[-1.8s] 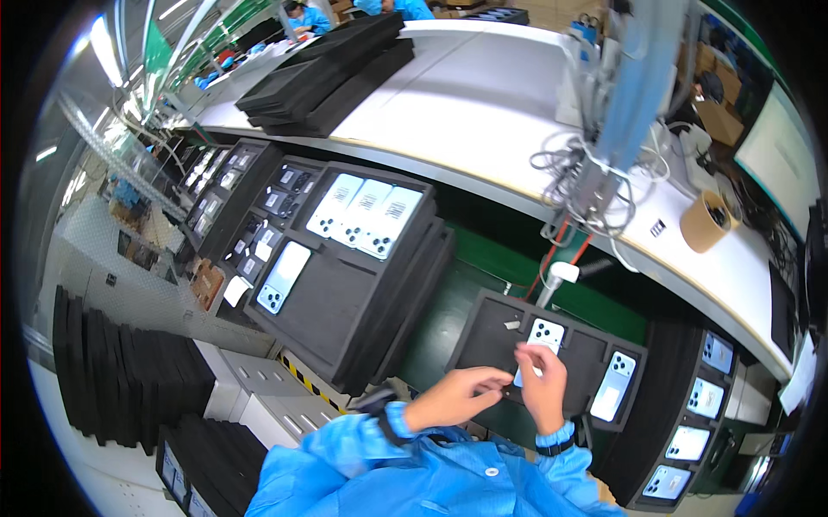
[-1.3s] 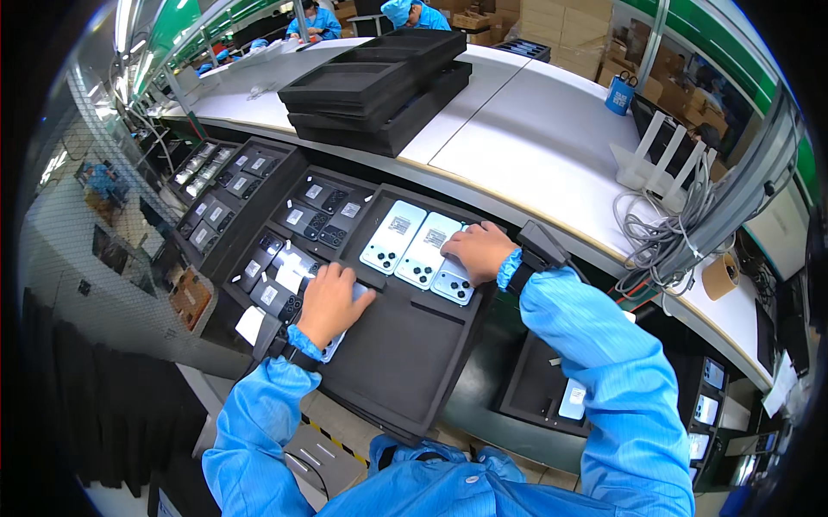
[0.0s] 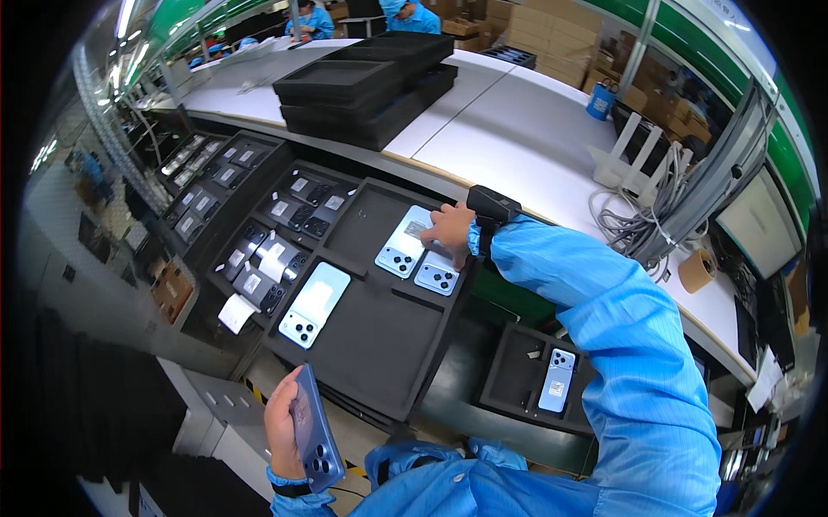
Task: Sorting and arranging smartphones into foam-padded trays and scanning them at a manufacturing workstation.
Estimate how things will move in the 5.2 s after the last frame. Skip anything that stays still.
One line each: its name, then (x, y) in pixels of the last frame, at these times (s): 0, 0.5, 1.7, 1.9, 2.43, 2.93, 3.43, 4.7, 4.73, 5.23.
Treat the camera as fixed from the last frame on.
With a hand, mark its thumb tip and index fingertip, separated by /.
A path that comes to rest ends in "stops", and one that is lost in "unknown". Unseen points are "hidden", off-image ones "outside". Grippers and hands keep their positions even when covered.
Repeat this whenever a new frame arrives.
light blue smartphone: (314, 429) (444, 476) (521, 369) (521, 369) (521, 369) (521, 369) hidden hidden hidden hidden
light blue smartphone: (441, 262) (435, 266) (580, 378) (580, 378) (580, 378) (580, 378) (580, 378) hidden hidden hidden
light blue smartphone: (314, 305) (314, 305) (314, 305) (314, 305) (314, 305) (314, 305) (314, 305) (354, 330) stops
light blue smartphone: (406, 240) (406, 240) (406, 240) (406, 240) (406, 240) (406, 240) (406, 240) (417, 239) (411, 241) (422, 253)
black four-slot foam tray: (366, 67) (366, 67) (366, 67) (366, 67) (373, 65) (377, 82) (516, 370) (546, 380) stops
left hand: (289, 385)/(301, 367) (395, 470)/(386, 435) (385, 358)/(377, 339) (340, 331)/(331, 312) (350, 327)/(344, 317) (346, 335)/(342, 327) (326, 323)/(300, 291) (330, 352)/(343, 332) (333, 355)/(344, 337) (359, 347)/(345, 332)
right hand: (461, 270)/(430, 249) (453, 259)/(448, 252) (552, 404)/(551, 402) (525, 286)/(522, 282) (385, 68)/(400, 74) (433, 96)/(431, 101) (609, 408)/(614, 400) (435, 246)/(411, 227) (436, 242)/(411, 223) (450, 236)/(441, 229)

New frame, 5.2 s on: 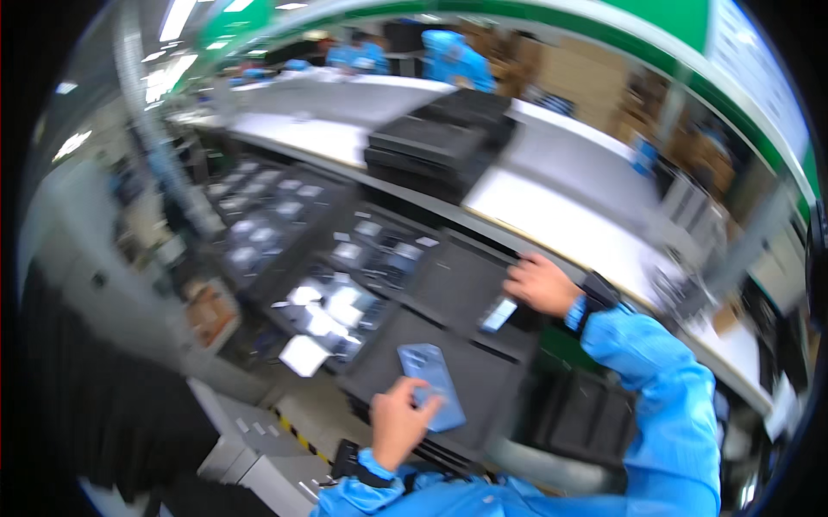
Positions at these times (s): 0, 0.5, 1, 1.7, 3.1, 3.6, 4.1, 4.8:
light blue smartphone: (431, 385) (523, 393) (613, 419) hidden (613, 421) stops
light blue smartphone: (501, 311) (633, 464) (659, 428) hidden (660, 432) stops
large black foam tray: (442, 339) (442, 339) (442, 339) (388, 371) hidden hidden hidden hidden
light blue smartphone: hidden hidden hidden hidden (404, 341) (373, 353) (394, 369) (555, 404)
light blue smartphone: hidden hidden hidden hidden (475, 397) (443, 392) (584, 462) (626, 421)
left hand: (438, 399)/(421, 385) (505, 406)/(496, 406) (600, 441)/(607, 427) outside (434, 352)/(437, 330) (403, 336)/(401, 322) (377, 335)/(372, 321) (541, 429)/(530, 409)
right hand: (519, 293)/(511, 287) (626, 474)/(632, 468) (652, 442)/(657, 430) (610, 349)/(603, 323) (465, 386)/(494, 348) (446, 384)/(467, 356) (600, 478)/(598, 464) (620, 442)/(634, 425)

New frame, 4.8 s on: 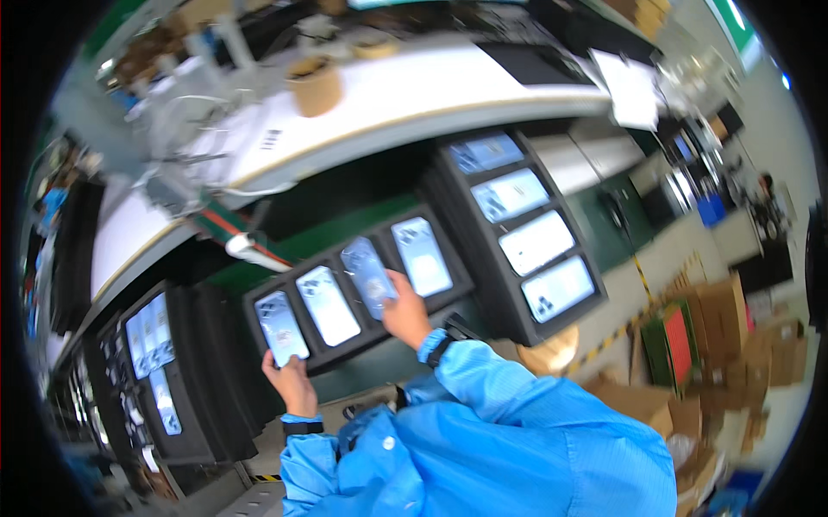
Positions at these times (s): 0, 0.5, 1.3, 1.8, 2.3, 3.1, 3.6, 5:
light blue smartphone: (281, 328) (288, 317) (294, 312) (294, 312) (294, 312) (294, 312) hidden hidden
black four-slot foam tray: (65, 257) (65, 257) (65, 257) (65, 257) (62, 268) (241, 364) (357, 293) (371, 289)
light blue smartphone: (164, 401) (164, 401) (164, 401) (164, 401) (164, 401) (164, 401) (164, 401) (194, 454)
light blue smartphone: (160, 327) (160, 327) (160, 327) (160, 327) (160, 327) (160, 327) (160, 327) (190, 316)
left hand: (294, 357)/(274, 348) (301, 349)/(288, 327) (185, 413)/(174, 403) (99, 343)/(79, 339) (50, 345)/(51, 332) (195, 499)/(192, 494) (269, 396)/(239, 363) (185, 455)/(186, 449)
right hand: (389, 300)/(388, 270) (375, 317)/(373, 307) (257, 353)/(256, 352) (266, 379)/(265, 375) (289, 384)/(288, 379) (434, 283)/(383, 297) (469, 242)/(469, 197) (188, 289)/(181, 295)

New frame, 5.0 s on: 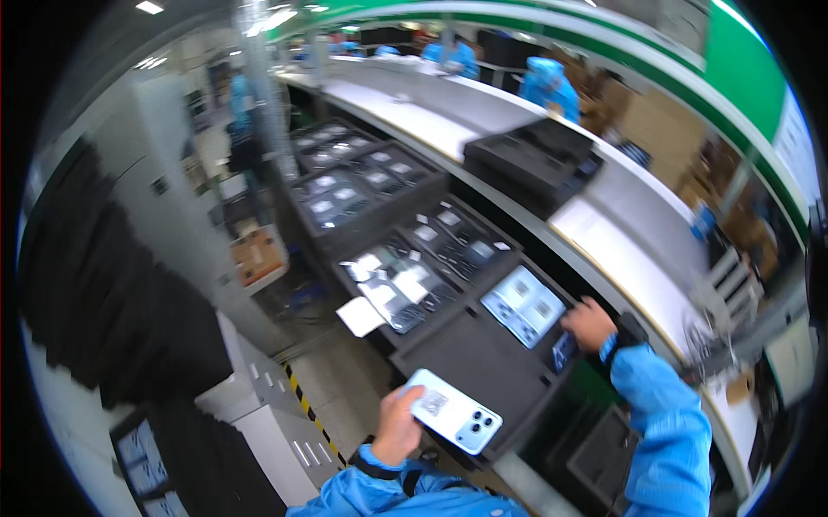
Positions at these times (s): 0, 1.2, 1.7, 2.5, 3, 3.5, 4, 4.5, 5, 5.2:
light blue smartphone: (452, 411) (615, 458) stops
light blue smartphone: (564, 349) (649, 489) stops
light blue smartphone: (512, 296) (512, 296) (512, 296) (512, 296) (469, 352) (572, 426) (596, 442) stops
light blue smartphone: (534, 317) (534, 317) (534, 317) (534, 317) (543, 336) (636, 465) (647, 471) (657, 471) stops
large black foam tray: (489, 355) (489, 355) (489, 355) (489, 355) (489, 355) (489, 355) (489, 355) (489, 355) (489, 355) (512, 345)
left hand: (421, 388)/(426, 384) (586, 475)/(600, 462) (565, 442)/(568, 435) (518, 275)/(513, 268) (443, 361)/(449, 340) (553, 432)/(548, 418) (577, 457)/(586, 439) (565, 443)/(562, 423) (518, 437)/(516, 424) (467, 450)/(464, 447)
right hand: (577, 334)/(567, 326) (631, 497)/(646, 487) (607, 415)/(607, 406) (546, 333)/(526, 303) (559, 329)/(555, 325) (621, 469)/(635, 459) (628, 479)/(645, 467) (615, 475)/(643, 465) (618, 492)/(630, 479) (618, 456)/(617, 447)

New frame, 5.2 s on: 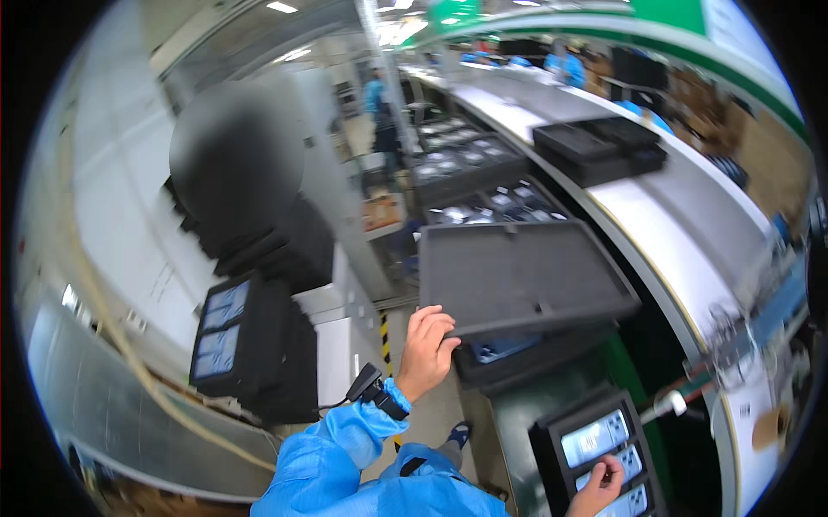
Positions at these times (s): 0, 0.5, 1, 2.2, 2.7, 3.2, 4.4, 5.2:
large black foam tray: (520, 275) (292, 177) (196, 138) hidden hidden hidden hidden hidden
black four-slot foam tray: (595, 137) (595, 137) (595, 137) (594, 149) (506, 151) (609, 488) stops
light blue smartphone: hidden (506, 348) (506, 348) (506, 348) (506, 348) (506, 348) (584, 442) outside
light blue smartphone: hidden (496, 318) (496, 318) (496, 318) (496, 318) (496, 318) (490, 321) (614, 477)
left hand: (450, 342)/(446, 331) (253, 322)/(239, 314) (317, 360)/(316, 357) (581, 169)/(567, 158) (403, 204)/(404, 197) (556, 444)/(582, 417) (480, 314)/(523, 314) (589, 464)/(593, 453)
right hand: (603, 465)/(610, 457) (403, 189)/(414, 176) (240, 172)/(240, 170) outside (548, 502)/(552, 497) outside (582, 441)/(587, 444) outside

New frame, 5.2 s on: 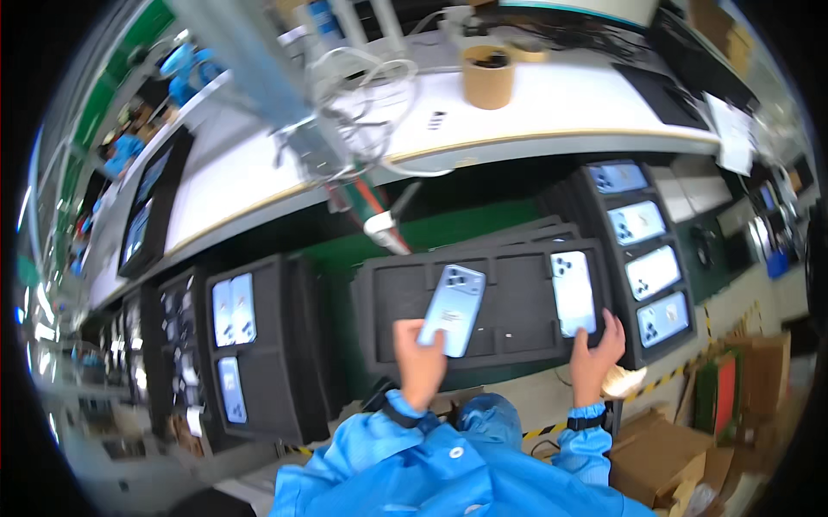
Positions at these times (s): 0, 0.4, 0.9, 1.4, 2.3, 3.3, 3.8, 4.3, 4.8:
black four-slot foam tray: (485, 308) (485, 308) (485, 308) (485, 308) (485, 308) (475, 304) (482, 303) (470, 303) (565, 283)
light blue smartphone: (573, 293) (565, 277) (565, 277) (565, 277) (565, 277) (550, 280) (500, 223) (471, 214) (547, 203)
light blue smartphone: (452, 310) (463, 313) (462, 304) (462, 304) (462, 304) (446, 314) (475, 331) (465, 325) (579, 305)
light blue smartphone: (232, 389) (232, 389) (233, 380) (218, 396) (399, 317) (382, 326) (451, 395) (460, 393) (592, 363)
light blue smartphone: (243, 308) (243, 308) (243, 308) (248, 305) (523, 290) (501, 296) (487, 272) (462, 263) (564, 248)
left hand: (426, 336)/(414, 330) (475, 367)/(468, 323) (250, 387)/(231, 377) (213, 395)/(205, 376) (388, 374)/(404, 351) (333, 275)/(353, 277) (385, 377)/(398, 378) (415, 311)/(436, 316) (499, 301)/(496, 304)
right hand: (578, 326)/(598, 306) (591, 304)/(606, 282) (253, 309)/(259, 291) (244, 301)/(253, 297) (575, 343)/(581, 334) (589, 346)/(567, 340) (566, 252)/(535, 253) (566, 396)/(552, 392) (653, 375)/(640, 369)

